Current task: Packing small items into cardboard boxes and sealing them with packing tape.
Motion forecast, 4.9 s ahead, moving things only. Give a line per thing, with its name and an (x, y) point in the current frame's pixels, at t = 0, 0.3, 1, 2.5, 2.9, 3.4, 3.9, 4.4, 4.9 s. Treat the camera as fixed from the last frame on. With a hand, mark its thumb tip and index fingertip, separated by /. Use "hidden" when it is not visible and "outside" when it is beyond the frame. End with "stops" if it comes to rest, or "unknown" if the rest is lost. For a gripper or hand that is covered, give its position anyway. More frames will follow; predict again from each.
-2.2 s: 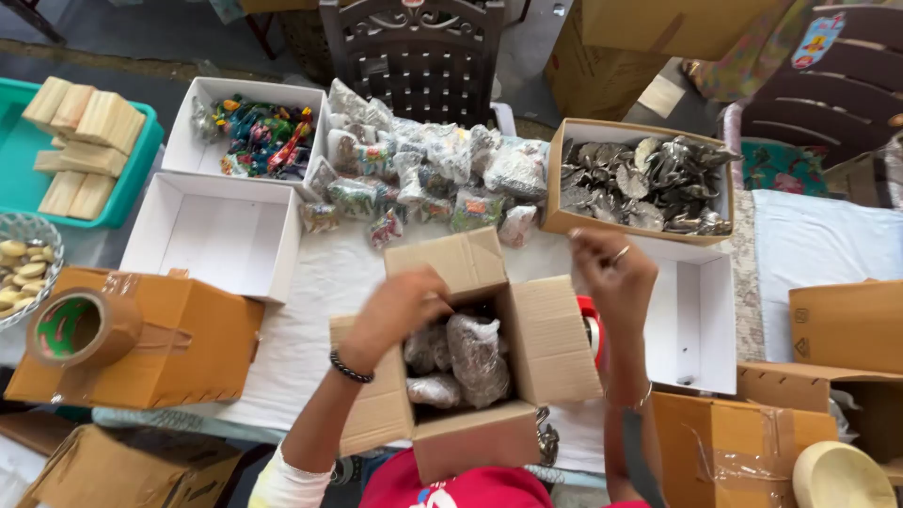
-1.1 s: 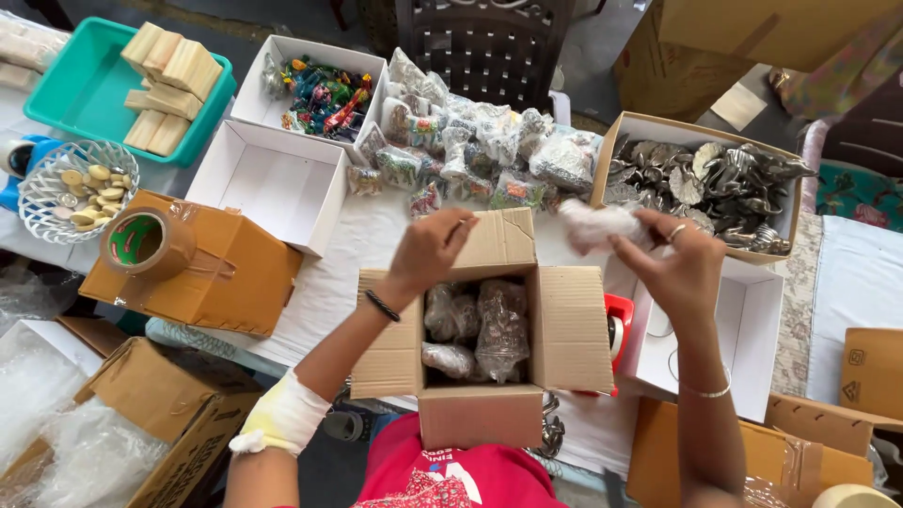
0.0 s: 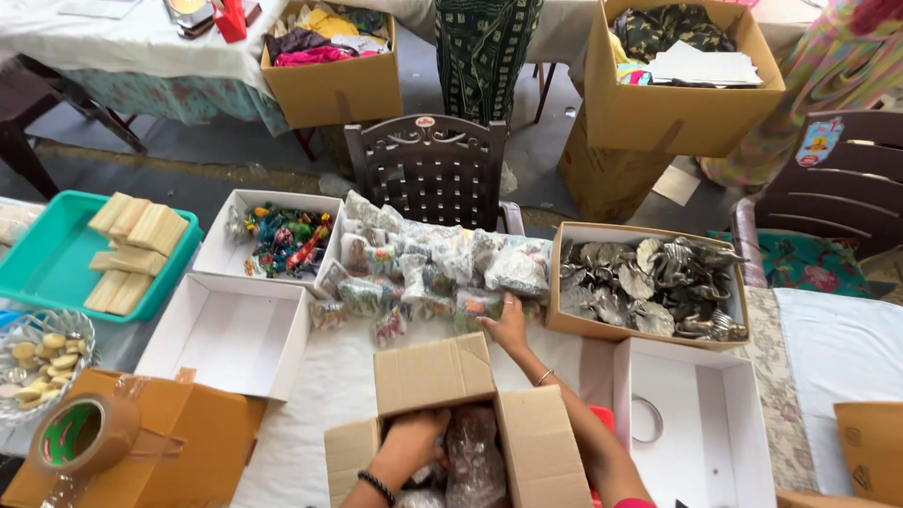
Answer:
bubble-wrapped green and orange elephant: (478, 308) (494, 314) (442, 470) (430, 493) (431, 479) (431, 479) (431, 479) (431, 479) hidden
tall silvery bubble-wrapped figurine: (418, 286) (418, 286) (418, 286) (434, 285) (463, 342) (492, 462) stops
large grey bubble-wrapped figurine: (457, 258) (457, 258) (457, 258) (457, 258) (457, 258) (457, 258) (472, 243) (476, 248) (447, 430)
left hand: (443, 460)/(444, 420) (444, 456)/(445, 419) (437, 402)/(439, 409) (424, 294)/(425, 294) (437, 355)/(446, 352) (467, 257)/(466, 259) (484, 255)/(466, 244) (459, 253)/(462, 241) (432, 459)/(415, 445)
right hand: (478, 319)/(502, 291) (497, 325)/(505, 311) (469, 462)/(465, 434) (453, 468)/(448, 458) (479, 412)/(530, 349) (493, 477)/(506, 413) (484, 453)/(504, 403) (458, 476)/(463, 414) outside

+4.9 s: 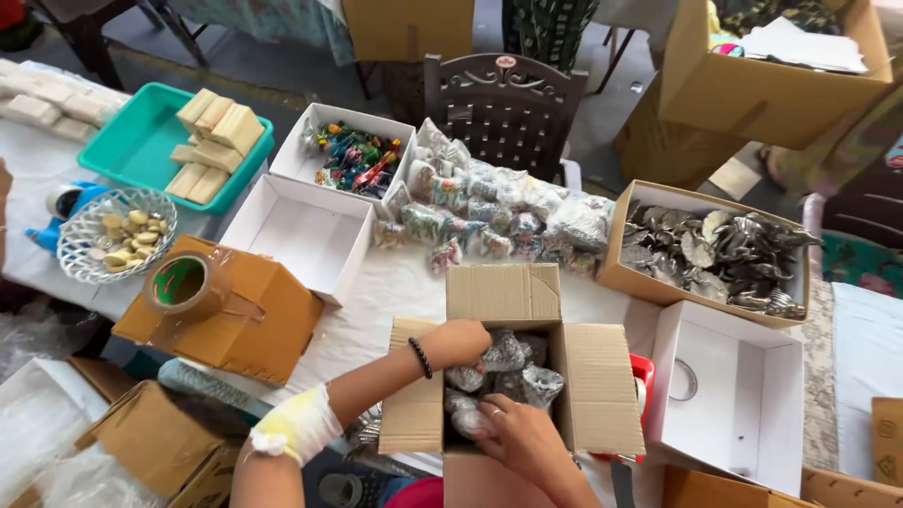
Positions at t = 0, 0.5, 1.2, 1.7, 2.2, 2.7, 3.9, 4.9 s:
small brown cardboard box: (505, 388) (505, 388) (507, 344) (508, 356) (507, 371) (509, 376) stops
large grey bubble-wrapped figurine: (497, 354) (497, 355) (491, 346) (491, 346) (491, 346) (495, 349) (506, 344) (496, 316)
bubble-wrapped green and orange elephant: hidden (611, 262) (539, 254) stops
long bubble-wrapped figurine: hidden hidden (523, 188) (570, 178) (534, 324) (497, 404) (485, 383) (485, 383)
left hand: (480, 375)/(465, 361) (491, 366)/(481, 346) (495, 316)/(492, 296) (492, 312)/(492, 291) (501, 305)/(500, 292) (501, 328)/(493, 317) (480, 340)/(481, 340) (497, 301)/(494, 304)
right hand: (481, 440)/(482, 411) (608, 288)/(627, 264) (533, 203)/(507, 174) (568, 189)/(575, 168) (565, 351)/(552, 332) (554, 417)/(545, 407) (519, 347)/(521, 339) (575, 354)/(589, 319)

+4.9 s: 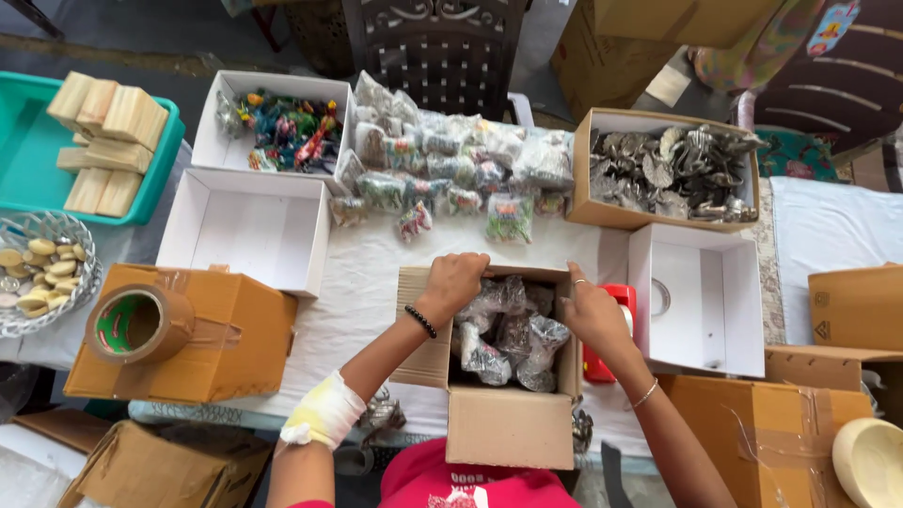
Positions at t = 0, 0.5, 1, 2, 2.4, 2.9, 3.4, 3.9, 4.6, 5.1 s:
small brown cardboard box: (511, 343) (508, 326) (507, 327) (516, 320) stops
small bubble-wrapped red and green figurine: (459, 202) (459, 202) (484, 188) (492, 314) stops
small bubble-wrapped pink figurine: (413, 222) (413, 222) (413, 222) (420, 212) (411, 185) (532, 246) (537, 284) stops
bubble-wrapped dark green elephant: (381, 192) (381, 192) (381, 192) (381, 192) (381, 192) (381, 192) (381, 192) (379, 178) (404, 179) (487, 291)
left hand: (481, 266)/(479, 270) (473, 256)/(474, 258) (478, 261)/(476, 254) (431, 228)/(395, 202) (423, 204)/(405, 193) (506, 254)/(531, 197) (453, 290)/(484, 242) (399, 200)/(406, 179) (409, 198)/(400, 168) (493, 280)/(517, 254)
right hand: (567, 300)/(574, 261) (481, 206)/(466, 188) (488, 208)/(484, 182) (506, 327)/(512, 318) (532, 297)/(524, 283) (552, 244)/(558, 220) (558, 285)/(563, 284) (556, 271)/(558, 274) (555, 270)/(554, 271) (530, 310)/(517, 257)

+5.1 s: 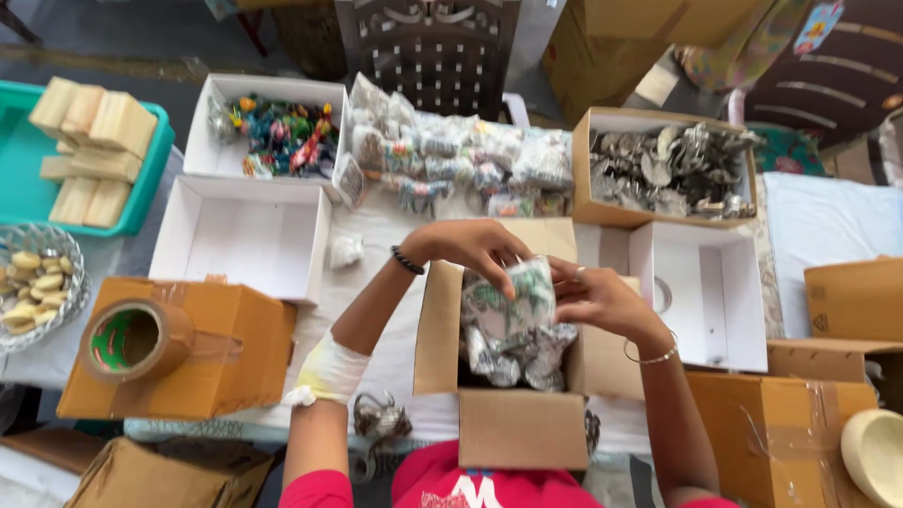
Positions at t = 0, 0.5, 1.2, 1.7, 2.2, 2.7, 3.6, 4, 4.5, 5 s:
bubble-wrapped dark green elephant: (511, 296) (501, 354) (478, 327) (481, 317) (497, 349) stops
bubble-wrapped white and teal figurine: hidden hidden hidden (391, 158) (443, 195) (506, 284) (493, 279) stops
tiny bubble-wrapped golden figurine: (344, 251) (344, 251) (344, 251) (344, 251) (344, 251) (344, 251) (405, 195) (377, 203) (368, 203) (360, 203)
left hand: (516, 285)/(539, 258) (511, 295)/(521, 279) (406, 175)/(404, 164) (404, 173)/(403, 162) (421, 202)/(461, 180) (401, 219)/(390, 201) (396, 190)/(400, 191) (377, 202)/(372, 198) (397, 160)/(396, 142) (399, 174)/(393, 157)
right hand: (552, 315)/(537, 260) (522, 360)/(527, 340) (476, 356)/(471, 349) (483, 353)/(476, 345) (515, 272)/(520, 234) (528, 279)/(533, 274) (515, 276)/(520, 271) (512, 276)/(518, 270) stops

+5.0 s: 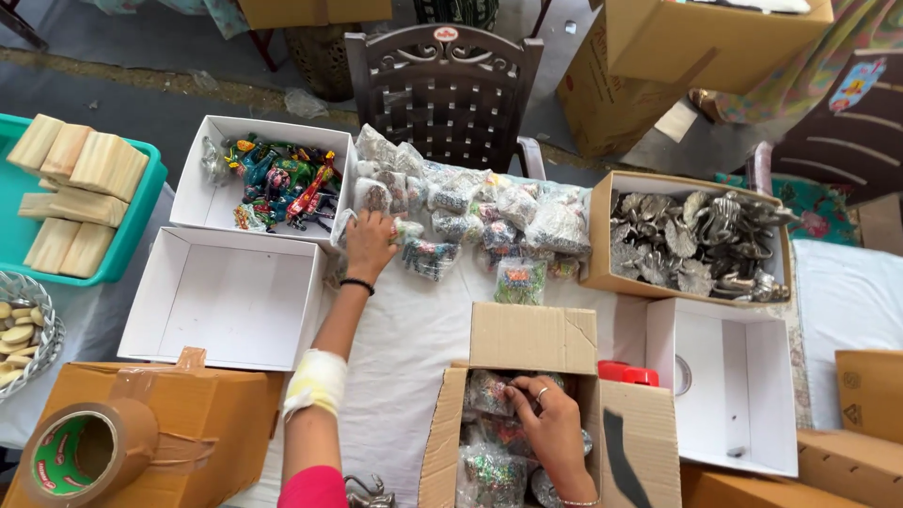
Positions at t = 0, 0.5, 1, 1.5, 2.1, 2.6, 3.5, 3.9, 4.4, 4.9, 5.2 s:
large dark bubble-wrapped figurine: (450, 193) (450, 193) (455, 182) (533, 229) (553, 438) (556, 428) (514, 434) hidden hidden hidden hidden
left hand: (395, 243)/(390, 226) (431, 223)/(427, 188) (436, 198)/(460, 154) (510, 269)/(516, 182) (537, 486)/(523, 377) (515, 465)/(540, 386) (477, 418)/(420, 361) (512, 457)/(510, 411) (525, 464)/(453, 393) (510, 493)/(510, 432) (488, 503)/(501, 412)
right hand: (511, 392)/(516, 384) (513, 391)/(518, 384) (511, 389)/(515, 381) (572, 367)/(571, 353) (594, 447)/(598, 411) (610, 449)/(670, 405) outside/(564, 453) (559, 449)/(616, 389) (582, 440)/(597, 394) outside/(572, 493) (567, 500)/(628, 442)

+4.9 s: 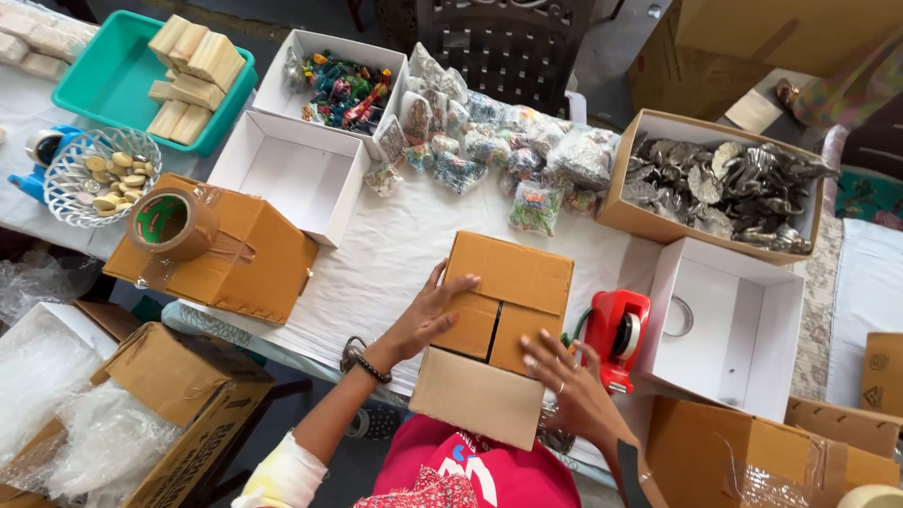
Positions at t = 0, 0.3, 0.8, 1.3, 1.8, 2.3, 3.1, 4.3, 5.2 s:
small brown cardboard box: (497, 310) (503, 304) (502, 309) (513, 297) (510, 287) (492, 292) (498, 282) (503, 302) (503, 302)
roll of brown packing tape: (172, 224) (172, 224) (172, 224) (172, 224) (172, 224) (166, 224) (158, 223) (460, 203) (505, 174)
left hand: (463, 320)/(475, 282) (437, 303)/(468, 259) (489, 270)/(489, 261) (520, 250)/(511, 237) (506, 261)/(505, 224) (503, 272)/(500, 237) (216, 254)/(162, 220) (485, 232)/(478, 211) (499, 212)/(505, 182)
right hand: (527, 419)/(525, 355) (513, 343)/(575, 305) (505, 343)/(507, 327) (508, 331)/(499, 314) (494, 315)/(519, 278) (495, 327)/(515, 292) (489, 313)/(504, 283) (528, 195)/(554, 171) (517, 199)/(564, 171)

